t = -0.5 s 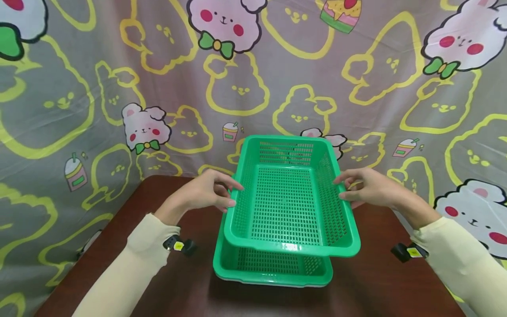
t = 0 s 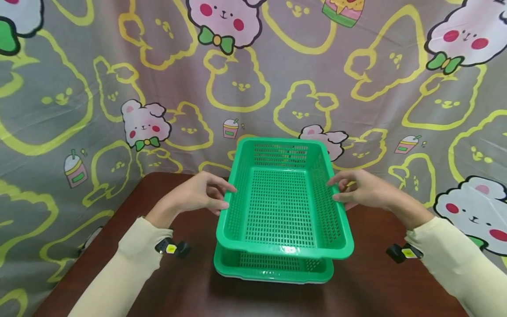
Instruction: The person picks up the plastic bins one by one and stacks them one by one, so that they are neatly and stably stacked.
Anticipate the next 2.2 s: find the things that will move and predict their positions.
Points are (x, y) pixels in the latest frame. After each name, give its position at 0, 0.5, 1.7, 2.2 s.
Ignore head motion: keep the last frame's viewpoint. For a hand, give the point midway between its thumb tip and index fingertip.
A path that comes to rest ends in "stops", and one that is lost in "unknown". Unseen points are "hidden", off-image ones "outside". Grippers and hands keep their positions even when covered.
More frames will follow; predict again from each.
green perforated plastic bin: (282, 199) (280, 206) (275, 219) hidden
left hand: (230, 201) (230, 207) (228, 219) unknown
right hand: (329, 193) (326, 199) (319, 213) unknown

